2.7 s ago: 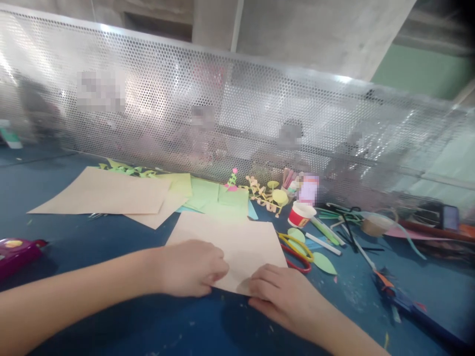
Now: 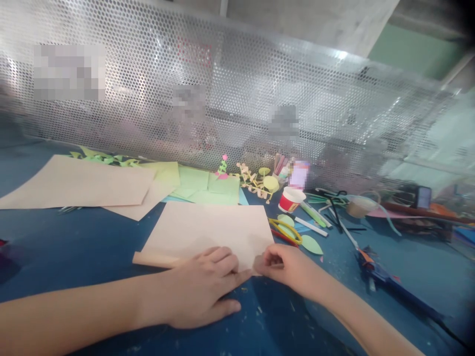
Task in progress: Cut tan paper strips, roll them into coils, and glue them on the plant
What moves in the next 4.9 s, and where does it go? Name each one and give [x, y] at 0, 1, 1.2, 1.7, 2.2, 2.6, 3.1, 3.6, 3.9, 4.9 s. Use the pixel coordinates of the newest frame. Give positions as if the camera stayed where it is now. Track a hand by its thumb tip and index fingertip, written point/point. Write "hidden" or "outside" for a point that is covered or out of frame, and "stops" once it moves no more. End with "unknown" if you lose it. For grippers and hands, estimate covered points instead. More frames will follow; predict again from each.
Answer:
left hand: [241, 307]/[257, 276] [247, 307]/[259, 277] [246, 308]/[259, 278] [247, 310]/[260, 276] [245, 311]/[255, 276] [244, 315]/[257, 275] [244, 318]/[258, 277] [245, 316]/[258, 277] [245, 316]/[258, 276] [219, 266]/[223, 266]
right hand: [260, 268]/[268, 271] [274, 267]/[283, 271] [278, 266]/[285, 269] [286, 245]/[289, 259] [259, 267]/[273, 253] [263, 267]/[272, 256] [274, 268]/[280, 258] [285, 269]/[288, 263] [287, 252]/[288, 251] [256, 271]/[257, 273]

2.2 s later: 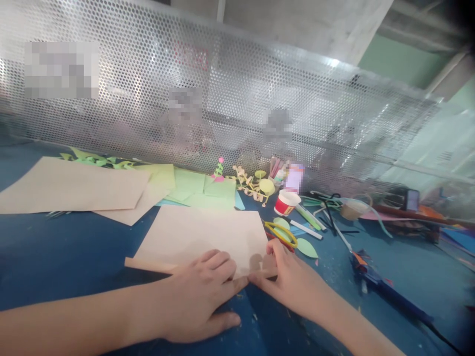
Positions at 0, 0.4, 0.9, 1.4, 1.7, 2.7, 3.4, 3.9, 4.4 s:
left hand: [240, 321]/[250, 284] [239, 326]/[252, 283] [239, 328]/[254, 284] [240, 327]/[254, 285] [240, 327]/[253, 284] [214, 274]/[218, 274] [217, 276]/[223, 274] [221, 281]/[238, 282] [222, 282]/[239, 283]
right hand: [255, 274]/[269, 259] [259, 274]/[267, 261] [270, 274]/[275, 264] [280, 276]/[283, 268] [282, 258]/[283, 256] [251, 278]/[253, 280] [259, 271]/[262, 279] [261, 274]/[263, 280] [260, 270]/[268, 280]

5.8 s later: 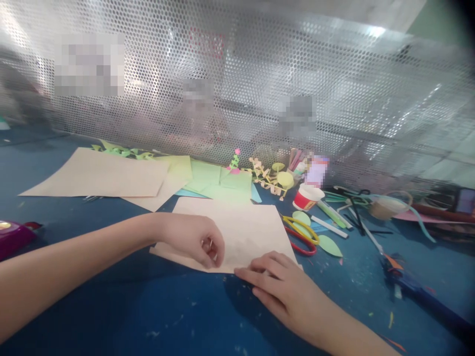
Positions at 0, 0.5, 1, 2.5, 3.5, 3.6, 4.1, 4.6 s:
tan paper sheet: [226, 233] [226, 234] [224, 235] [214, 237] stops
left hand: [212, 267]/[219, 269] [208, 265]/[228, 277] [191, 268]/[207, 276] [156, 256]/[149, 264] [145, 265]/[141, 260] [145, 265]/[140, 261] [144, 266]/[138, 261] [143, 269]/[138, 262]
right hand: [258, 289]/[237, 276] [257, 290]/[239, 279] [265, 281]/[259, 289] [207, 287]/[185, 281] [205, 290]/[185, 279] [204, 292]/[183, 279] [197, 297]/[178, 279] [181, 293]/[167, 279]

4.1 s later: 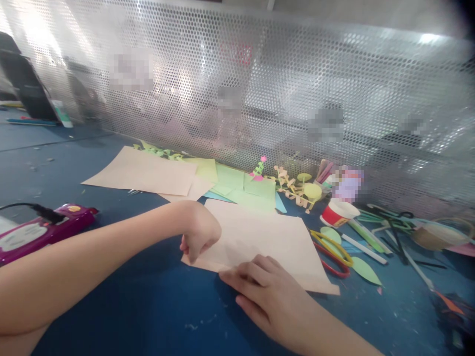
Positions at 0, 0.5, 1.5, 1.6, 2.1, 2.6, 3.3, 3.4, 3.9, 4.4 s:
left hand: [191, 259]/[189, 255] [191, 262]/[188, 255] [181, 263]/[185, 256] [179, 264]/[187, 254] [180, 261]/[186, 250] [183, 254]/[188, 249] [184, 254]/[188, 248] [185, 255]/[189, 248] [222, 278]/[220, 259] [229, 274]/[225, 263]
right hand: [241, 298]/[222, 278] [227, 292]/[211, 275] [208, 289]/[193, 270] [207, 288]/[192, 269] [198, 282]/[184, 266] [204, 271]/[186, 258] [255, 298]/[235, 275] [265, 301]/[245, 277] [291, 304]/[271, 283] [294, 304]/[273, 282]

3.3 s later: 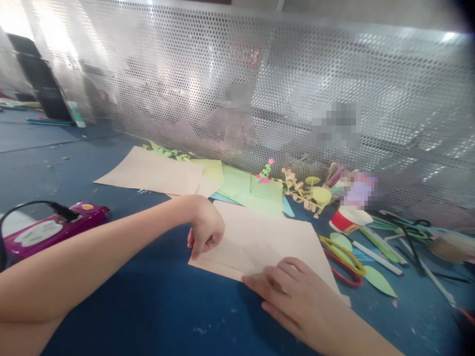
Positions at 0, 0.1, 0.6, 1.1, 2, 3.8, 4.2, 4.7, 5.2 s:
left hand: [194, 256]/[198, 250] [195, 257]/[199, 250] [232, 283]/[230, 263] [239, 279]/[235, 267] [196, 266]/[221, 257] [200, 262]/[224, 255] [230, 273]/[228, 255] [245, 281]/[246, 272] [226, 257]/[237, 269]
right hand: [265, 305]/[245, 280] [275, 308]/[255, 283] [303, 314]/[282, 290] [306, 313]/[284, 289] [302, 315]/[278, 289] [357, 296]/[350, 286] [260, 283]/[272, 276] [258, 279]/[266, 274] [265, 280]/[263, 274]

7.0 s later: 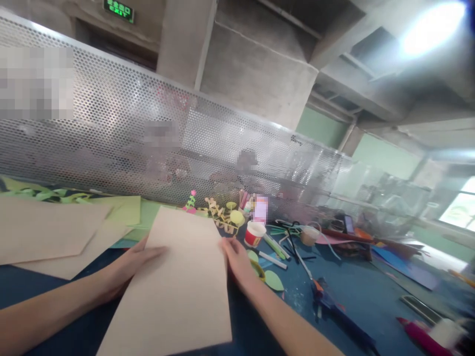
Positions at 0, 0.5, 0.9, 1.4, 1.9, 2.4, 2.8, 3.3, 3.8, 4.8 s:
tan paper sheet: [178, 277] [174, 290] [177, 292] [182, 263] [178, 255] [179, 250] [178, 253] [148, 262] [113, 266] [128, 257]
scissors with red and yellow handles: [254, 267] [254, 267] [254, 267] [254, 267] [254, 267] [254, 267] [254, 267] [238, 270] [240, 257] [232, 281]
left hand: [172, 246]/[177, 236] [168, 252]/[176, 241] [171, 252]/[179, 254] [165, 240]/[172, 239] [153, 234]/[158, 232] [154, 232]/[158, 229] [165, 241]/[170, 235] [150, 236]/[159, 227] [124, 232]/[133, 227] [128, 234]/[139, 228]
right hand: [225, 238]/[223, 244] [232, 235]/[224, 238] [232, 239]/[232, 242] [226, 241]/[222, 252] [222, 244]/[218, 254] [222, 245]/[220, 252] [229, 240]/[223, 250] [245, 278]/[245, 270] [227, 253]/[237, 257] [232, 264]/[236, 264]

